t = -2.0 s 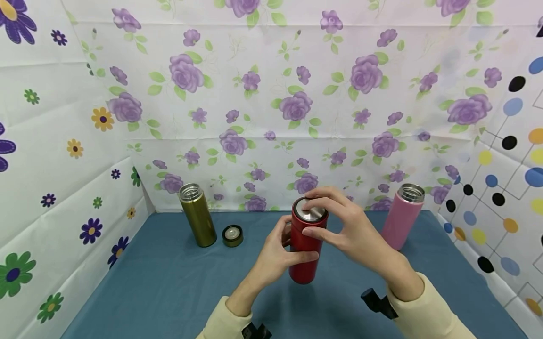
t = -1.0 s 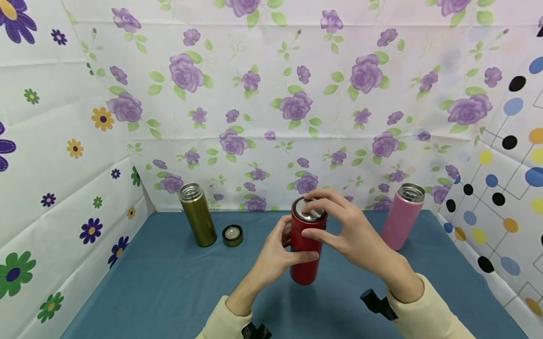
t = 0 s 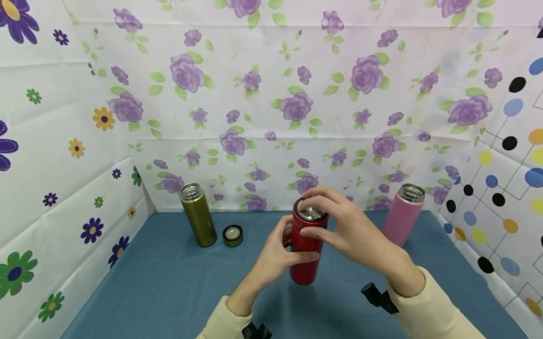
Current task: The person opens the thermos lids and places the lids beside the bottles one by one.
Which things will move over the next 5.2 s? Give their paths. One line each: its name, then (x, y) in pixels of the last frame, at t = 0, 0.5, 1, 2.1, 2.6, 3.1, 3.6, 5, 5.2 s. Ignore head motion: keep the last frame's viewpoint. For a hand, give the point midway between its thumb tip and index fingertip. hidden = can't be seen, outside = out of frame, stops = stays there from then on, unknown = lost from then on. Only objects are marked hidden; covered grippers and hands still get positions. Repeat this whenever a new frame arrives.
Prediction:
red thermos lid: (311, 214) (312, 216) (313, 215) (313, 216) (319, 221) (317, 218) (314, 216) (327, 199) (329, 197)
right hand: (298, 222) (302, 224) (301, 224) (300, 223) (308, 231) (305, 228) (305, 221) (320, 205) (323, 203)

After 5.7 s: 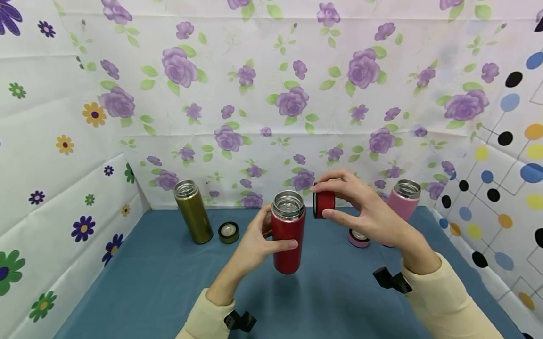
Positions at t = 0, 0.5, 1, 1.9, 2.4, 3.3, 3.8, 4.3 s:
red thermos bottle: (288, 235) (271, 232) (249, 235) (208, 225) (184, 229) (170, 240) (169, 245) (170, 246)
red thermos lid: (324, 201) (319, 202) (310, 210) (283, 216) (255, 228) (229, 244) (219, 252) (212, 261)
left hand: (287, 219) (269, 215) (247, 218) (206, 207) (181, 208) (167, 224) stops
right hand: (316, 201) (317, 204) (312, 210) (286, 218) (259, 230) (231, 246) (221, 254) (215, 264)

